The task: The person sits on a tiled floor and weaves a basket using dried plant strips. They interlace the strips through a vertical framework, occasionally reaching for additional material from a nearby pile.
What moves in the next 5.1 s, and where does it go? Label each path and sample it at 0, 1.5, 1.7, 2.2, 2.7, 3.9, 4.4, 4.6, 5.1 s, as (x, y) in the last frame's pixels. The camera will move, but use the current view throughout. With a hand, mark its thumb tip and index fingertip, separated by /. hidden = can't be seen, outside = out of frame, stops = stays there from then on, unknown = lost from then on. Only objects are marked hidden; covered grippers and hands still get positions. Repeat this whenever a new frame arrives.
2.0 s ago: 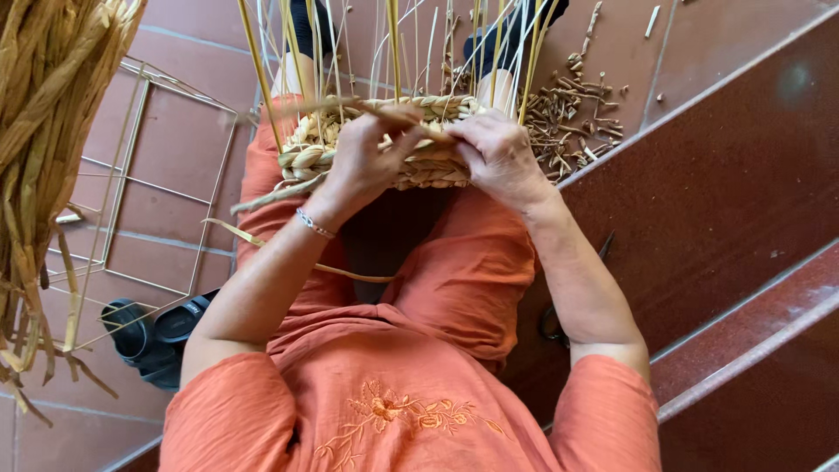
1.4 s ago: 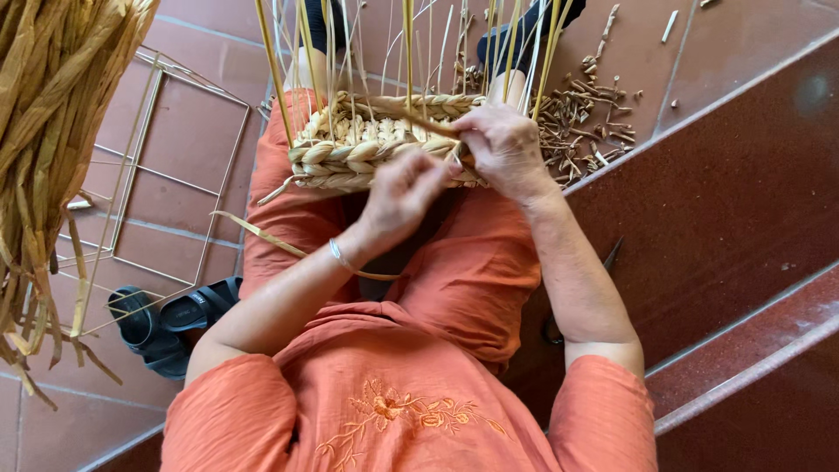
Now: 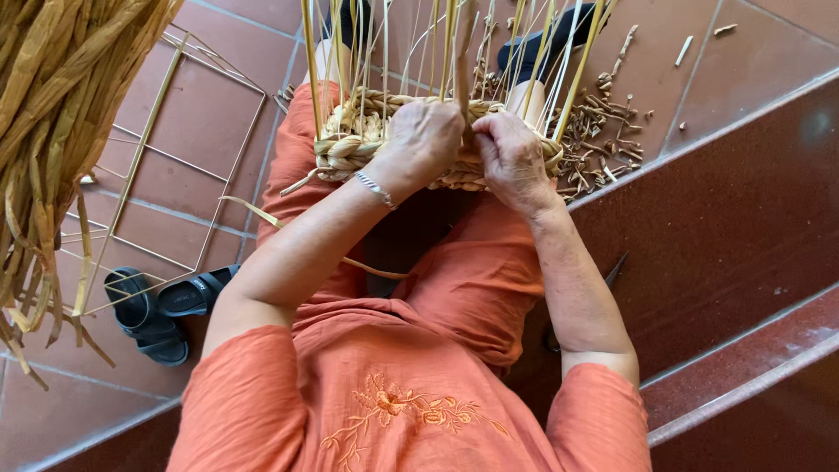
woven basket with upright frame: (426, 142) (430, 142) (436, 145) (436, 143) (447, 140) (408, 158) (421, 145) (424, 139) (428, 141)
long pale dried plant strip: hidden hidden hidden hidden hidden hidden (18, 164) (173, 149) (214, 180)
left hand: (448, 128)/(447, 127) (424, 160)/(435, 142) (434, 127)/(440, 110) (427, 97)/(431, 75) (335, 118)/(341, 116) (186, 115)/(185, 115) (162, 74)/(168, 75) (298, 130)/(303, 127) (374, 179)/(368, 151)
right hand: (474, 132)/(474, 128) (451, 138)/(446, 128) (459, 128)/(466, 109) (466, 130)/(464, 106) (560, 112)/(562, 105) (464, 147)/(467, 143) (465, 128)/(465, 122) (477, 114)/(468, 103) (448, 128)/(446, 125)

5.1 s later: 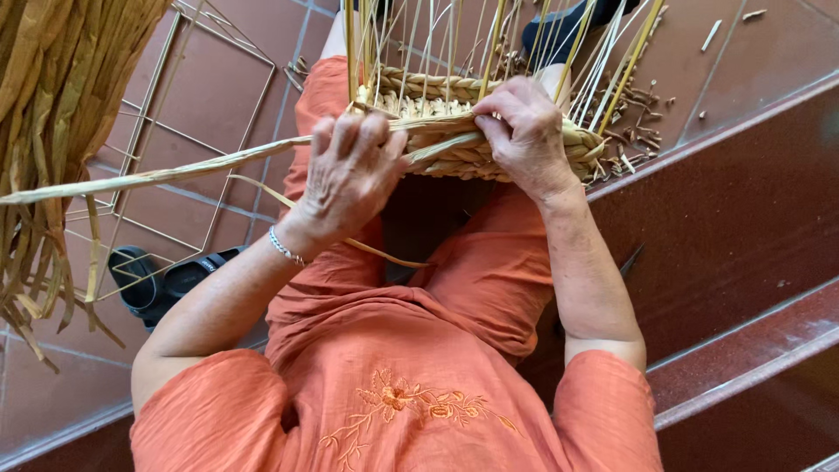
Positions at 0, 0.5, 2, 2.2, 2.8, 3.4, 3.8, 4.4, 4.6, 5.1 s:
woven basket with upright frame: (459, 128) (459, 131) (472, 129) (477, 129) stops
long pale dried plant strip: (236, 159) (234, 150) (236, 228) (235, 220) (246, 132) (242, 112) (218, 133) (217, 198) (229, 214) (217, 208)
left hand: (401, 166)/(398, 136) (388, 127)/(393, 103) (389, 147)/(394, 132) (391, 170)/(390, 156) (394, 128)/(405, 109) (409, 95)/(405, 98) (374, 128)/(378, 79) (338, 131)/(343, 119) (387, 177)/(379, 148) (379, 102)/(356, 67)
right hand: (479, 116)/(478, 113) (473, 131)/(465, 116) (457, 111)/(463, 111) (463, 106)/(462, 92) (451, 119)/(444, 108) (458, 110)/(456, 99) (438, 126)/(437, 122) (435, 102)/(446, 82) (431, 106)/(422, 100) (431, 128)/(428, 115)

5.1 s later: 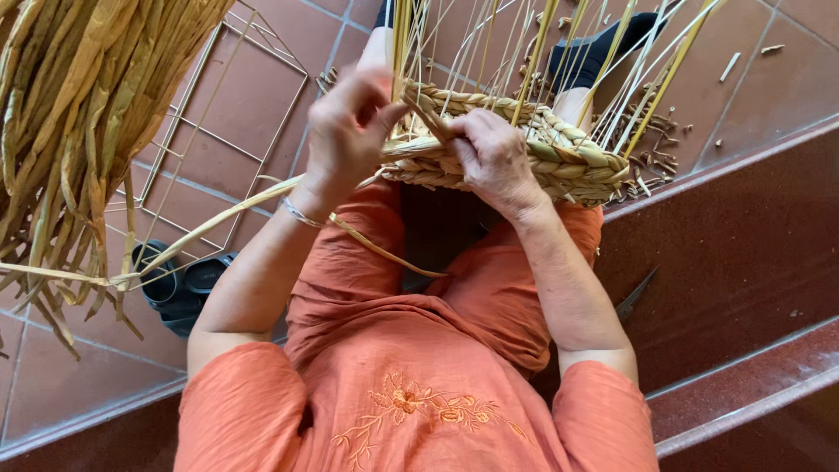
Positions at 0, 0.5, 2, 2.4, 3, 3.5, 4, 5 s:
long pale dried plant strip: (243, 207) (244, 242) (358, 232) (372, 215) (431, 160) (261, 59) (325, 131) (376, 144)
long tan dried plant strip: hidden hidden (196, 119) (285, 139) (286, 148) (250, 154) (242, 171) (353, 220)
left hand: (403, 114)/(384, 80) (437, 131)/(435, 130) (314, 13)/(314, 10) (448, 135)/(441, 118) (413, 188)/(415, 154) (377, 111)/(376, 91) (422, 87)/(415, 88) (357, 149)/(356, 153)
right hand: (450, 141)/(448, 129) (457, 127)/(459, 123) (449, 139)/(452, 130) (452, 150)/(457, 145) (450, 116)/(460, 80) (438, 137)/(430, 117) (448, 120)/(441, 113) (430, 110)/(430, 113)

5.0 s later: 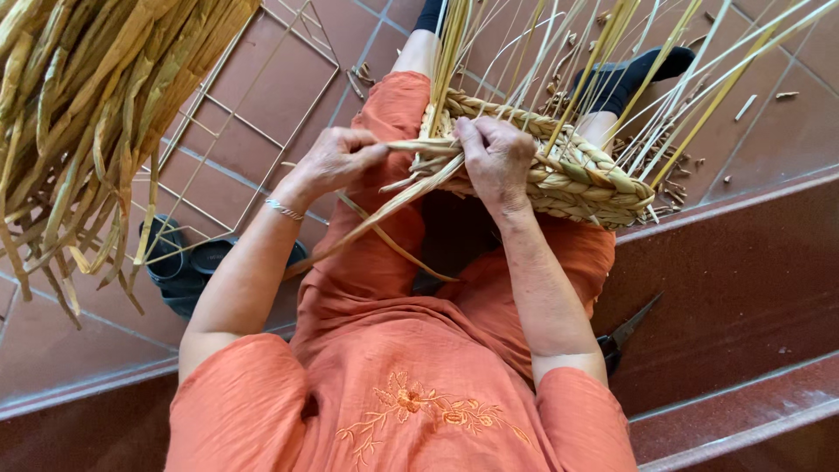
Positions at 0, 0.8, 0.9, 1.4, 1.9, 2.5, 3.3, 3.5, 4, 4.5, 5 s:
woven basket with upright frame: (535, 163) (528, 159) (530, 158) (530, 163) (533, 161) (538, 165) (525, 160) (516, 161) (545, 167) (526, 161) (537, 164)
long pale dried plant strip: (400, 146) (381, 141) (386, 139) (312, 156) (363, 163) (416, 171) (383, 172) (383, 172) (376, 183) (288, 160) (318, 70)
long tan dried plant strip: (371, 220) (264, 130) (252, 131) (441, 30) (473, 36) (451, 50) (329, 71) (320, 73) (331, 121) (278, 125) (266, 128)
left hand: (381, 149)/(378, 152) (359, 108)/(360, 92) (377, 129)/(379, 109) (450, 102)/(446, 84) (436, 86)/(444, 97) (417, 132)/(412, 113) (328, 89)/(343, 113) (315, 92)/(328, 106) (366, 131)/(375, 141) (388, 148)/(381, 136) (371, 110)/(370, 98)
right hand: (461, 120)/(461, 123) (433, 152)/(433, 122) (436, 142)/(439, 122) (450, 132)/(453, 110) (455, 115)/(461, 106) (460, 133)/(459, 115) (641, 190)/(658, 186) (610, 187)/(634, 184) (492, 150)/(495, 138) (443, 135)/(448, 121) (447, 111)/(460, 114)

